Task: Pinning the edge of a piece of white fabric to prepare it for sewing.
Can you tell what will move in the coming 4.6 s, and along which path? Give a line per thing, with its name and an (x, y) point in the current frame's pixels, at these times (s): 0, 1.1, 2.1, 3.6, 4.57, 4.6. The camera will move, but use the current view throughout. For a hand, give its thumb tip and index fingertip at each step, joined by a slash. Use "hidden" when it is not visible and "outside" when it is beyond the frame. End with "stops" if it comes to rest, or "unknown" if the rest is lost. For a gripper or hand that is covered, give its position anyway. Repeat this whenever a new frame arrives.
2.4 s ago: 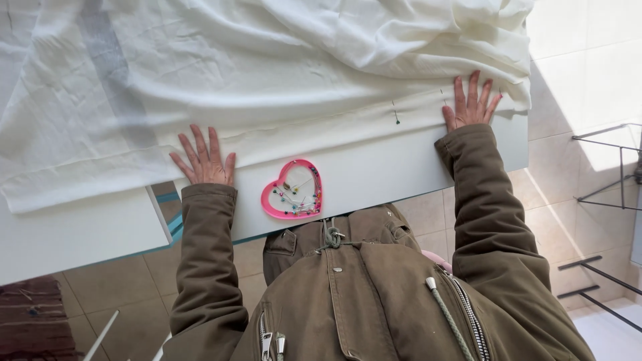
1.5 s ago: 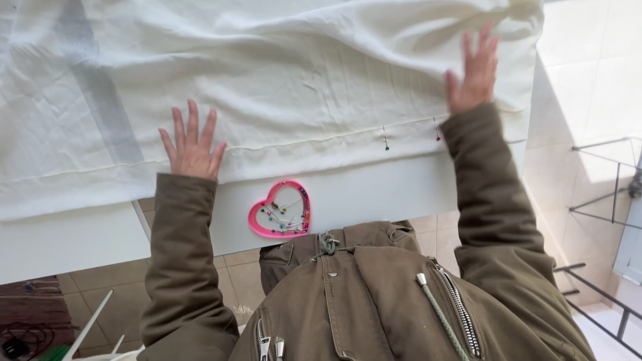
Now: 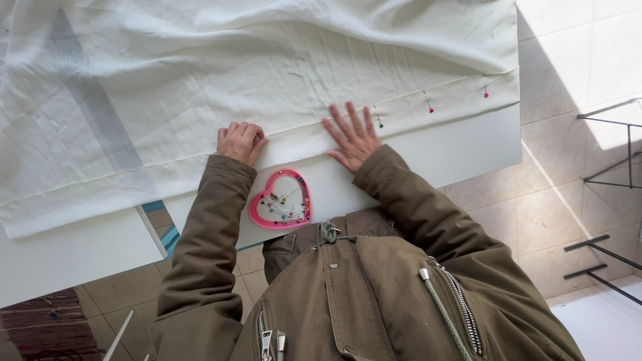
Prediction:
pink heart-shaped pin dish: (283, 203) (286, 209) (339, 158) (348, 120) stops
yellow-headed pin: hidden hidden hidden (351, 103) (290, 107) (290, 106)
left hand: (265, 141)/(259, 138) (264, 189)/(256, 158) (316, 199)/(319, 178) (304, 146)/(295, 105) (296, 133)/(286, 101) (296, 134)/(286, 101)
right hand: (325, 153)/(323, 118) (314, 198)/(301, 196) (356, 156)/(354, 147) (360, 113)/(360, 107) (297, 113)/(304, 112) (297, 113)/(304, 113)

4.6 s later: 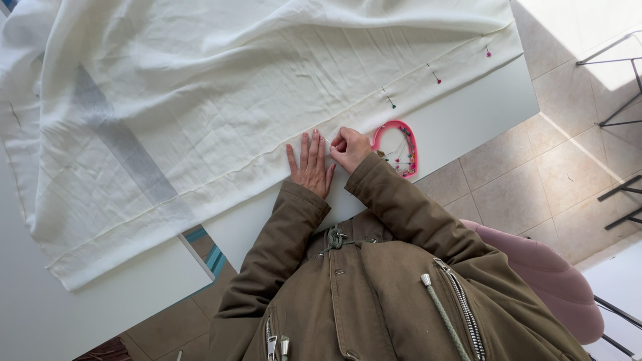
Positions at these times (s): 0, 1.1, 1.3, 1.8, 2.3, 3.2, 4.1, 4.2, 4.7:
yellow-headed pin: (328, 145) (326, 140) (395, 109) stops
green-headed pin: hidden hidden hidden hidden hidden (388, 141) (341, 136) (338, 132) (331, 130)
left hand: (334, 166)/(319, 137) (331, 161)/(324, 145) (336, 165)/(324, 142) (344, 169)/(329, 137) (344, 170)/(329, 138) (304, 177)/(280, 149) (307, 190)/(276, 165) (328, 189)/(305, 158) (301, 190)/(282, 163)
right hand: (332, 147)/(338, 145) (324, 141)/(331, 138) (349, 141)/(356, 136) (414, 148)/(411, 143) (411, 144)/(402, 135) (396, 142)/(394, 137) (344, 141)/(342, 138) (341, 139)/(339, 138) (330, 139)/(330, 139)

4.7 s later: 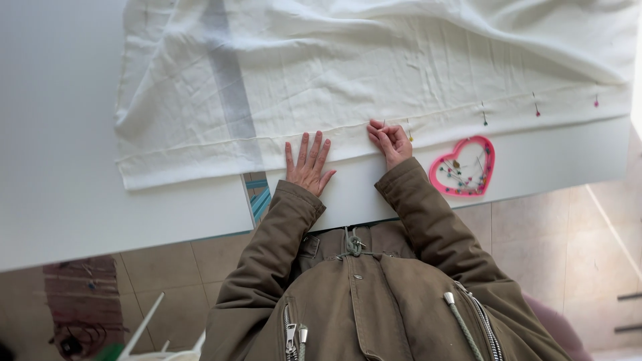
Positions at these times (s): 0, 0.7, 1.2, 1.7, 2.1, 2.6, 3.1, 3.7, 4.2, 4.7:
green-headed pin: (384, 124) (374, 129) (414, 113) (410, 125) (414, 110) (432, 107) (437, 122) (427, 124) (427, 126) (456, 124)
left hand: (336, 171)/(327, 140) (172, 167)/(146, 152) (168, 164)/(145, 150) (161, 173)/(136, 159) (321, 160)/(314, 130) (389, 161)/(395, 125) (403, 164)/(405, 127) (399, 165)/(402, 130) (400, 162)/(403, 138) (392, 169)/(395, 133)
right hand: (381, 132)/(380, 132) (377, 134)/(377, 134) (399, 123)/(399, 122) (397, 133)/(398, 132) (402, 121)/(400, 121) (410, 122)/(410, 122) (413, 141)/(416, 141) (404, 136)/(409, 137) (404, 136)/(409, 137) (522, 166)/(534, 159)

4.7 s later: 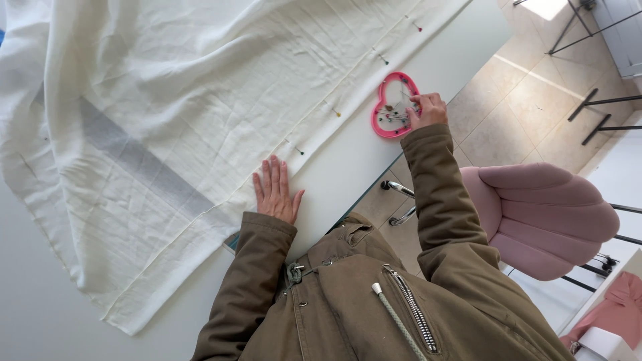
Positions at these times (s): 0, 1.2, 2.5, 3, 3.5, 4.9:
teal-headed pin: hidden (410, 92) (332, 110) (340, 109) (324, 132) (291, 145)
left hand: (303, 191)/(280, 163) (299, 203)/(274, 178) (188, 268)/(155, 258) (181, 275)/(148, 267) (243, 221)/(224, 202) (312, 215)/(299, 185)
right hand: (408, 109)/(412, 99) (412, 87)/(416, 79) (336, 112)/(337, 109) (344, 109)/(347, 109) (328, 131)/(330, 129) (296, 144)/(297, 138)

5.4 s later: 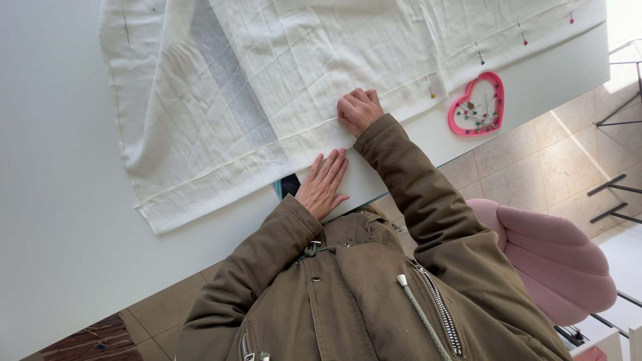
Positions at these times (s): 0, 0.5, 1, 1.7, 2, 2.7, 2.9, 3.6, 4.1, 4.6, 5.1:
teal-headed pin: (340, 117) (340, 119) (336, 120) (358, 108) (347, 121) (350, 119) (344, 132) (343, 139) (342, 135) (342, 133) (355, 133)
left hand: (350, 199)/(345, 158) (350, 199)/(346, 159) (350, 199)/(346, 159) (350, 198)/(345, 158) (350, 198)/(344, 158) (350, 173)/(341, 135) (348, 163)/(342, 129) (345, 157)/(340, 135) (345, 156)/(341, 134) (346, 158)/(343, 135) (351, 164)/(340, 126)
right hand: (341, 117)/(344, 114) (341, 119)/(343, 115) (338, 118)/(338, 116) (354, 108)/(358, 105) (354, 124)/(357, 122) (354, 120)/(358, 118) (345, 131)/(353, 131) (348, 139)/(358, 138) (344, 136)/(353, 135) (343, 134)/(352, 133) (367, 112)/(380, 81)

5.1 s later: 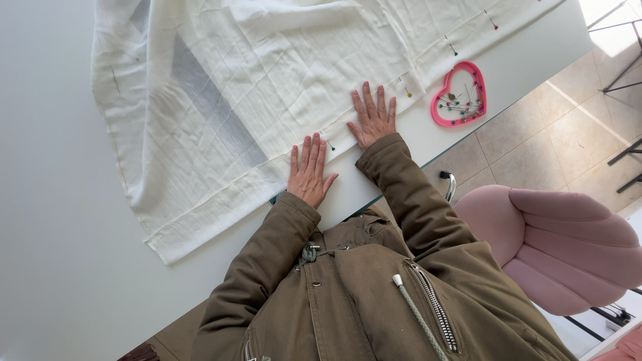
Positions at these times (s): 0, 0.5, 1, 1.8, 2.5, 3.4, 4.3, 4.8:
white fabric: (286, 82) (286, 82) (286, 82) (286, 82) (286, 82) (333, 40) (323, 17) (338, 29)
sewing pin: hidden hidden (477, 94) (488, 95) (324, 127) (387, 52) outside (446, 20)
left hand: (339, 175)/(321, 140) (346, 183)/(325, 148) (346, 192)/(327, 159) (322, 201)/(296, 174) (327, 186)/(306, 155) (329, 133)/(312, 101) (320, 142)/(298, 111) (330, 158)/(312, 131)
right hand: (347, 122)/(354, 91) (390, 110)/(404, 81) (474, 99)/(483, 99) (494, 92)/(496, 91) (326, 129)/(329, 126) (392, 50)/(391, 48) outside (449, 16)/outside

